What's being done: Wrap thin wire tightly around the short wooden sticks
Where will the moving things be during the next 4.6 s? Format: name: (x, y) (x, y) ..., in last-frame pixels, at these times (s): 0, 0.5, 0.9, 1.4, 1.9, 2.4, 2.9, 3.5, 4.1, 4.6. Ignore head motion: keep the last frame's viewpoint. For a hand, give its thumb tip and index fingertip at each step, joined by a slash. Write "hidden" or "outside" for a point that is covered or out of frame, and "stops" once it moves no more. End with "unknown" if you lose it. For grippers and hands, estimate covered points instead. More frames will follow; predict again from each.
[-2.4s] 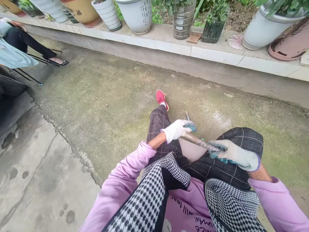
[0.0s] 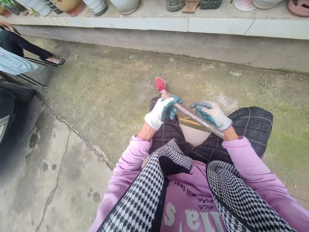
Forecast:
thick wooden stick wrapped with wire: (193, 116) (184, 128) (179, 126) (185, 115) (178, 129) (177, 132) (177, 131) (190, 104) (191, 113) (187, 111)
thin metal wire: hidden hidden hidden hidden (181, 119) (181, 119) (181, 120) (187, 114) (202, 109) (202, 106)
left hand: (183, 93)/(179, 102) (181, 105)/(179, 112) (176, 100)/(173, 109) (169, 84)/(170, 99) (165, 85)/(169, 100) (162, 85)/(167, 102) (165, 85)/(167, 103) (159, 80)/(168, 90) (176, 88)/(175, 100) (174, 88)/(172, 98)
right hand: (194, 107)/(193, 109) (188, 111)/(189, 117) (197, 96)/(188, 96) (183, 113)/(181, 115) (185, 121)/(185, 117) (189, 123)/(186, 120) (189, 123)/(185, 121) (190, 114)/(189, 119) (206, 106)/(206, 108) (208, 106)/(208, 105)

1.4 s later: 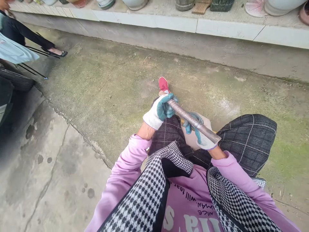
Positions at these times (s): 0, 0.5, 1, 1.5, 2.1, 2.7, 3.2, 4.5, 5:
thick wooden stick wrapped with wire: (188, 117) (181, 131) (180, 135) (179, 134) (194, 107) (195, 116) (190, 113) (190, 111) (196, 108)
thin metal wire: hidden (184, 122) (185, 122) (185, 123) (191, 117) (205, 113) (207, 109) hidden (187, 115)
left hand: (174, 85)/(174, 100) (171, 86)/(174, 102) (168, 85)/(171, 103) (171, 86)/(171, 105) (164, 80)/(172, 91) (182, 90)/(179, 101) (179, 89)/(176, 99) (188, 100)/(180, 102) (178, 84)/(179, 97)
right hand: (187, 115)/(184, 117) (188, 124)/(189, 120) (193, 126)/(190, 123) (193, 126)/(188, 124) (195, 117)/(193, 122) (210, 110)/(210, 112) (213, 110)/(212, 109) (202, 117)/(200, 116) (187, 126)/(186, 127)

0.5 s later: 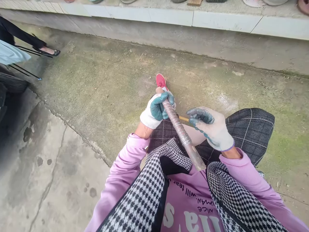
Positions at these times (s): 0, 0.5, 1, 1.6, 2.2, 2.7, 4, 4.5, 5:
thick wooden stick wrapped with wire: (179, 128) (178, 131) (178, 131) (192, 103) (193, 112) (189, 110) (188, 107) (194, 103) (188, 120)
thin metal wire: (182, 118) (183, 118) (183, 119) (189, 113) (204, 109) (205, 105) hidden (186, 111) (197, 107)
left hand: (168, 82)/(171, 98) (165, 81)/(169, 100) (167, 82)/(169, 101) (161, 76)/(170, 88) (179, 85)/(177, 98) (177, 85)/(173, 96) (186, 96)/(178, 99) (176, 80)/(177, 93) (190, 101)/(181, 107)
right hand: (187, 120)/(187, 116) (191, 122)/(188, 119) (191, 122)/(187, 120) (193, 113)/(191, 118) (208, 106)/(208, 108) (211, 105)/(210, 105) (200, 113)/(198, 112) (185, 122)/(185, 123) (205, 100)/(202, 100)

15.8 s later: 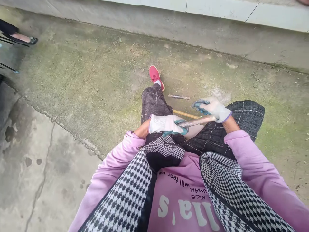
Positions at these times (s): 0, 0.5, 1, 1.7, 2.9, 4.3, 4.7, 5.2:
thick wooden stick wrapped with wire: (189, 123) (180, 101) (181, 108) (186, 101) (182, 109) (184, 96) stops
left hand: (185, 126)/(182, 122) (185, 109)/(179, 111) (184, 112)/(179, 111) (195, 105)/(186, 110) (183, 117)/(179, 114) (187, 108)/(185, 101) (187, 107)/(183, 100) (185, 108)/(185, 103)
right hand: (194, 106)/(194, 108) (191, 113)/(186, 114) (197, 104)/(194, 104) (186, 115)/(186, 116) (197, 103)/(196, 106) (195, 91)/(192, 92) (191, 95)/(188, 97) (208, 97)/(198, 104)

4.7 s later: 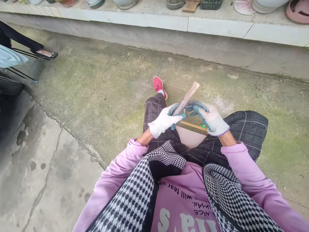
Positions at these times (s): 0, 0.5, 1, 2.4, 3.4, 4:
thick wooden stick wrapped with wire: (183, 104) (184, 106) (184, 106) (173, 100) (173, 97) (174, 96)
left hand: (189, 117)/(185, 110) (186, 118)/(187, 112) (188, 118)/(188, 112) (190, 113)/(186, 115) (189, 106)/(183, 110) (187, 114)/(182, 111)
right hand: (192, 105)/(190, 107) (209, 108)/(200, 114) (202, 103)/(200, 106) (188, 128)/(187, 129) (185, 120)/(186, 123) (186, 123)/(187, 126)

